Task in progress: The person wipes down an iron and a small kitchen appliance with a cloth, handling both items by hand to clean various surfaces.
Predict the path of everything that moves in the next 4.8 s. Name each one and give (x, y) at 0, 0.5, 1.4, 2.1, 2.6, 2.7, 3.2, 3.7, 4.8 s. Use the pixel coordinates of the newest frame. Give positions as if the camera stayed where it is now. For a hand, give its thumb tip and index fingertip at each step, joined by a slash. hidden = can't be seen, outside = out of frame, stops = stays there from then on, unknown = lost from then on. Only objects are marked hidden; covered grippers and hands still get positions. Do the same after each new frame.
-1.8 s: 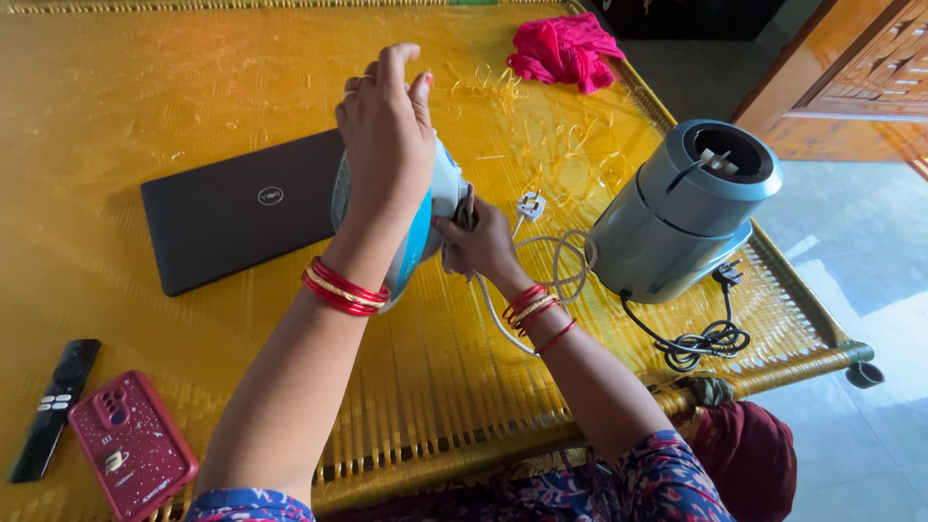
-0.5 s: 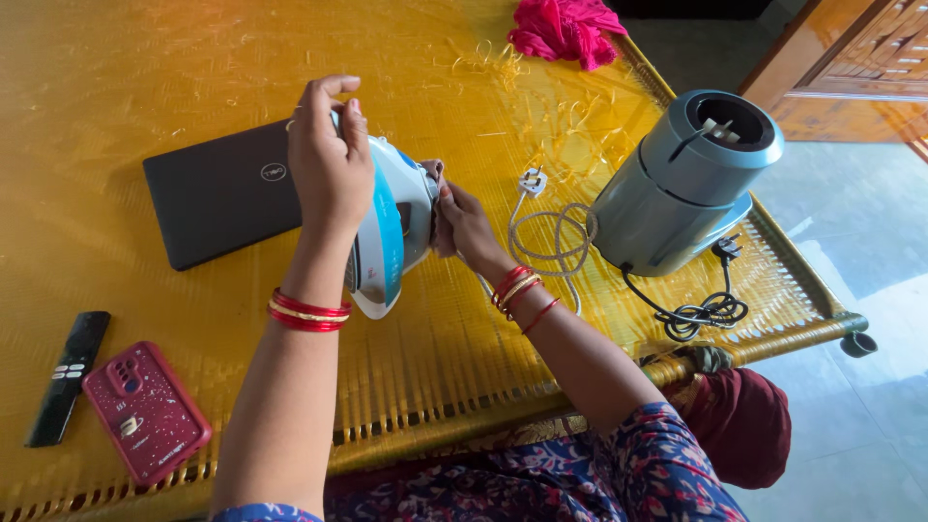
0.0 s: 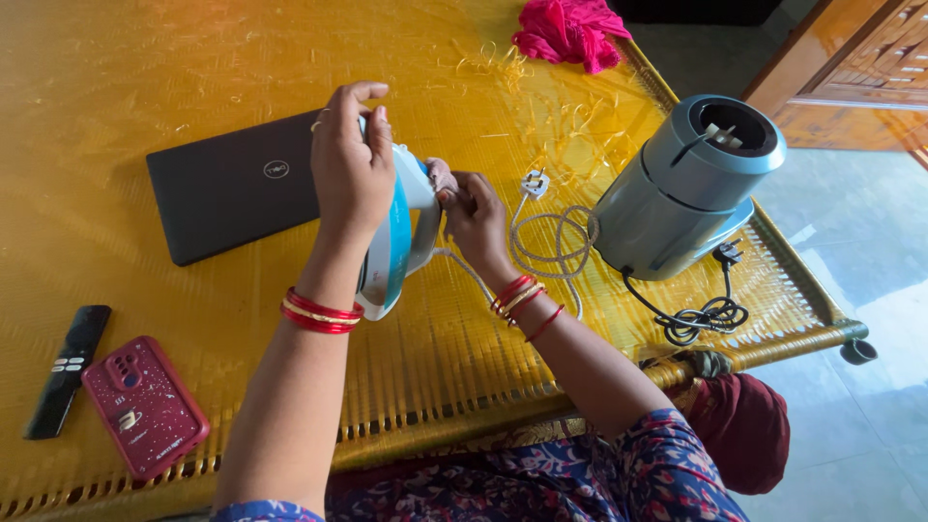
teal and white steam iron: (394, 218) (389, 223) (388, 210) (366, 213) (362, 213) (362, 211) (326, 194) (333, 194) (326, 187)
small pale pink cloth: (441, 181) (429, 188) (412, 249) (442, 270) (426, 250) (429, 251) (394, 254) (377, 242) (356, 238)
left hand: (382, 111)/(378, 93) (378, 103)/(375, 85) (373, 98)/(372, 79) (358, 105)/(361, 88) (352, 103)/(354, 91) (351, 103)/(353, 92) (284, 79)/(284, 61) (295, 89)/(294, 72) (271, 87)/(270, 72)
right hand: (442, 195)/(444, 183) (430, 223)/(432, 194) (399, 257)/(383, 225) (447, 261)/(439, 227) (423, 274)/(420, 232) (430, 272)/(418, 242) (424, 276)/(411, 249) (372, 260)/(379, 230) (372, 289)/(330, 271)

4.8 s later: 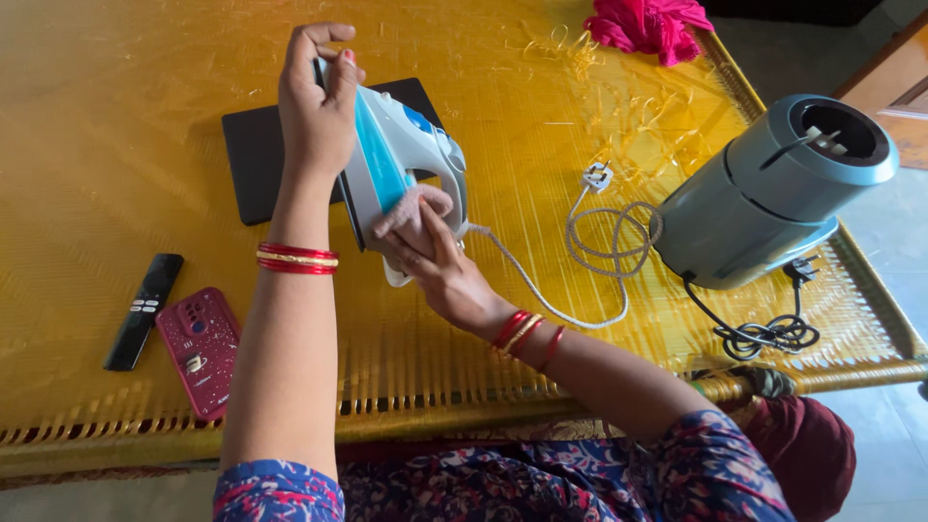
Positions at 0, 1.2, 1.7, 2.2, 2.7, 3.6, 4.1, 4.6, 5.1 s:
teal and white steam iron: (390, 160) (406, 148) (409, 176) (408, 205) (376, 171) (366, 186) stops
small pale pink cloth: (412, 215) (408, 185) (417, 267) (418, 157) (410, 233) (423, 195) (437, 234) (372, 110) (367, 126)
left hand: (347, 53)/(348, 37) (382, 43)/(388, 40) (395, 55)/(402, 47) (404, 59)/(411, 49) (343, 58)/(340, 48) (350, 95)/(355, 70) (355, 95)/(363, 81) (342, 90)/(349, 49) (345, 80)/(353, 88)
right hand: (422, 267)/(385, 245) (404, 240)/(381, 221) (429, 291)/(397, 297) (429, 199)/(418, 156) (423, 258)/(420, 227) (425, 238)/(412, 225) (449, 253)/(436, 238) (379, 135)/(361, 82) (421, 245)/(409, 224)

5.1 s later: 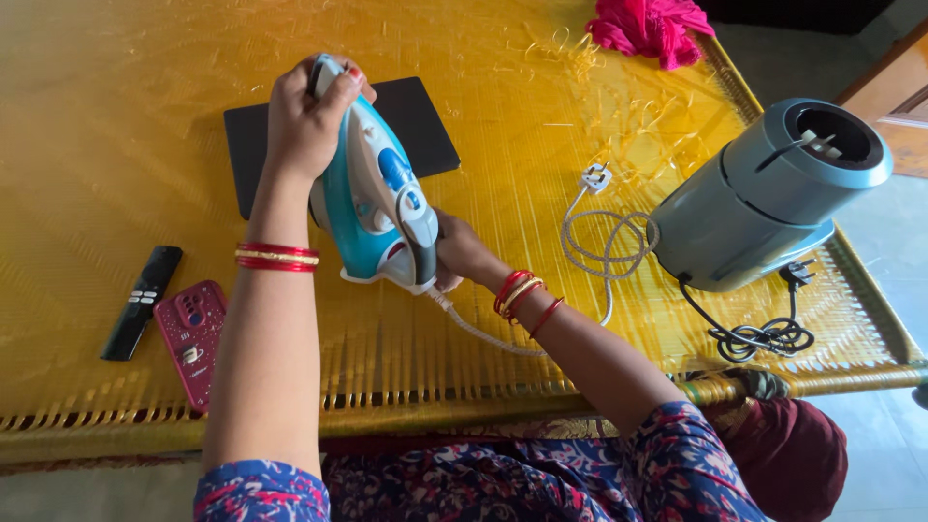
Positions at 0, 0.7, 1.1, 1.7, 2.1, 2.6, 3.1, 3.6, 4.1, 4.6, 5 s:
teal and white steam iron: (371, 181) (348, 190) (354, 168) (353, 177) (366, 179) (370, 184) (405, 195) (415, 210) (419, 208) (432, 208) (433, 208)
small pale pink cloth: (371, 120) (365, 142) (410, 194) (436, 259) (480, 254) (442, 191) (499, 185) (491, 228) (442, 154) (517, 226) (494, 221)
left hand: (350, 74)/(359, 83) (318, 55)/(323, 63) (318, 59)/(323, 68) (298, 63)/(306, 77) (312, 68)/(317, 82) (335, 82)/(334, 87) (408, 97)/(392, 105) (432, 112)/(416, 115) (398, 85)/(411, 95) (401, 90)/(414, 104) (400, 95)/(413, 99)
right hand: (424, 242)/(413, 221) (393, 186)/(367, 127) (442, 232)/(403, 201) (476, 292)/(435, 256) (504, 279)/(478, 250) (474, 234)/(444, 196) (526, 219)/(501, 185) (519, 246)/(490, 221) (473, 204)/(444, 156) (539, 249)/(521, 214) (514, 252)/(494, 215)

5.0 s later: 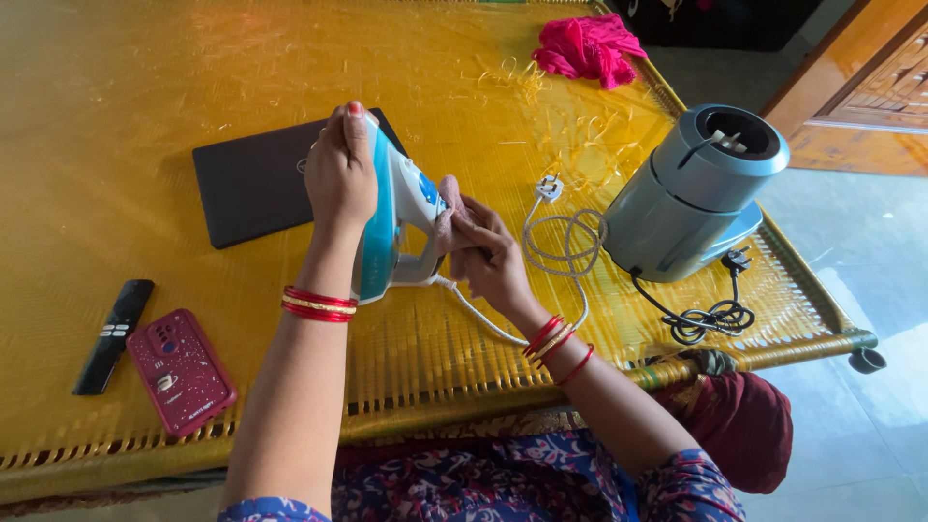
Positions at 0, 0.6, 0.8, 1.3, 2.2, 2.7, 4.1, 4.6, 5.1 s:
teal and white steam iron: (392, 210) (390, 204) (391, 204) (389, 205) (387, 199) (393, 207) (339, 194) (348, 195) (354, 220)
small pale pink cloth: (450, 220) (444, 202) (475, 224) (447, 217) (438, 189) (482, 258) (403, 186) (400, 244) (321, 128)
left hand: (353, 110)/(366, 115) (354, 107)/(367, 116) (352, 106)/(365, 115) (360, 105)/(373, 116) (359, 104)/(371, 115) (358, 106)/(370, 118) (258, 100)/(300, 110) (261, 101)/(301, 112) (291, 104)/(321, 90)
right hand: (470, 247)/(449, 214) (473, 239)/(448, 211) (494, 223)/(481, 196) (457, 234)/(450, 188) (446, 234)/(440, 177) (491, 248)/(491, 217) (394, 218)/(402, 187) (416, 254)/(396, 245) (343, 186)/(306, 143)

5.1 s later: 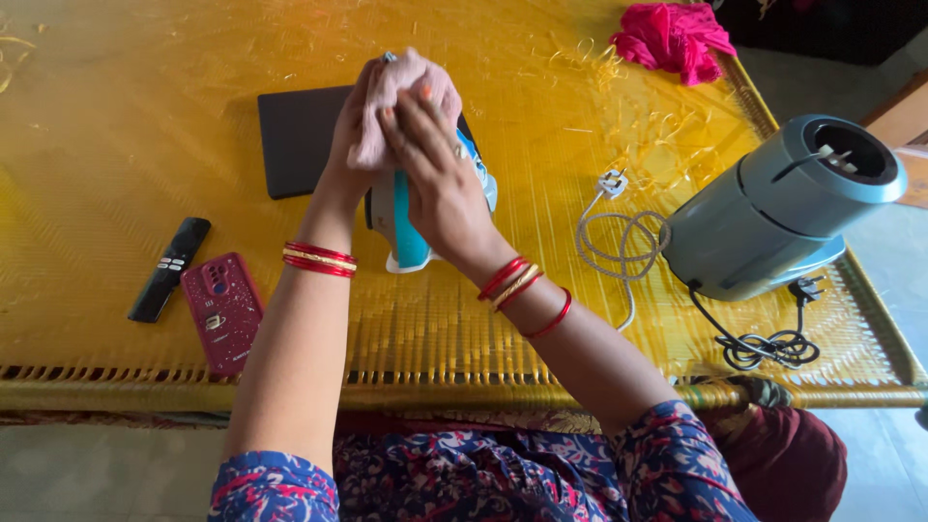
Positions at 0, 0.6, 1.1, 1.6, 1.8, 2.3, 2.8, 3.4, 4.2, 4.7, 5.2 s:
teal and white steam iron: (406, 196) (409, 154) (404, 160) (397, 159) (409, 162) (412, 162) (450, 181) (453, 183) stops
small pale pink cloth: (399, 99) (422, 248) (545, 231) (474, 208) (477, 233) (485, 217) (542, 238) (729, 295) (880, 242) (830, 150) (823, 143)
left hand: (367, 68)/(398, 56) (336, 69)/(375, 61) (331, 70)/(366, 60) (321, 79)/(363, 63) (346, 79)/(381, 66) (352, 79)/(392, 67) (426, 98)/(445, 82) (661, 280)/(641, 239) (503, 230)/(499, 223) (565, 325)/(567, 292) (501, 283)/(480, 238)
right hand: (412, 163)/(382, 114) (416, 285)/(397, 274) (551, 226)/(548, 214) (463, 227)/(477, 204) (476, 242)/(479, 214) (486, 223)/(475, 210) (550, 246)/(544, 233) (749, 302)/(746, 288) (891, 257)/(898, 253) (807, 176)/(862, 158) (816, 185)/(848, 163)

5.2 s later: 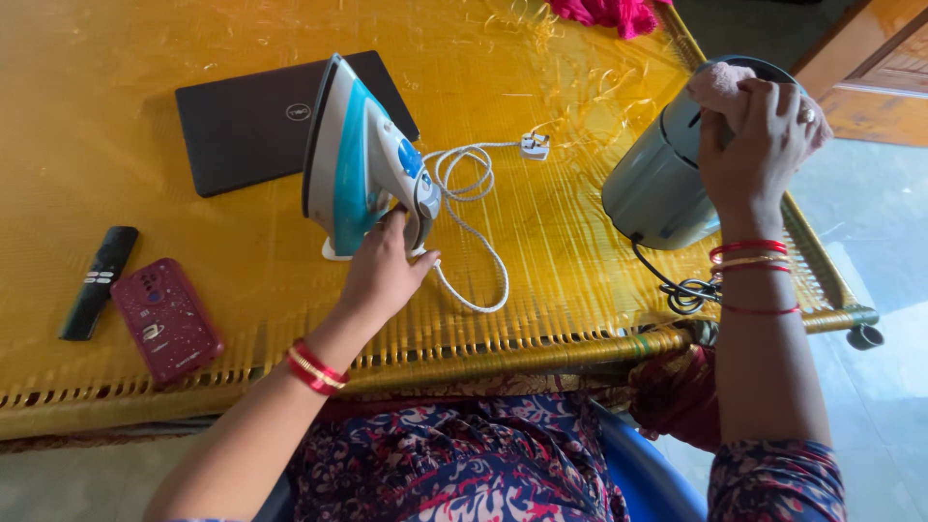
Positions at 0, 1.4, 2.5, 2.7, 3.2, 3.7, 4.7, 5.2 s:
teal and white steam iron: (362, 162) (494, 40) (421, 73) stops
small pale pink cloth: (721, 87) (728, 102) (451, 138) (424, 125) (408, 148) (347, 171) (494, 356) (425, 353)
blue-grey mixer grinder base: (682, 167) (682, 157) (492, 216) (452, 213) (418, 204) stops
left hand: (434, 255)/(407, 211) (496, 167)/(487, 134) (426, 243)/(442, 253) (389, 226)/(345, 168) (389, 175)/(367, 160) (337, 176)/(324, 174) (572, 285)/(551, 273) (501, 282)/(479, 267)
right hand: (719, 128)/(744, 104) (709, 116)/(745, 104) (466, 164)/(479, 128) (435, 149)/(450, 117) (431, 180)/(437, 111) (586, 269)/(575, 252) (690, 289)/(684, 288) (589, 267)/(590, 223)

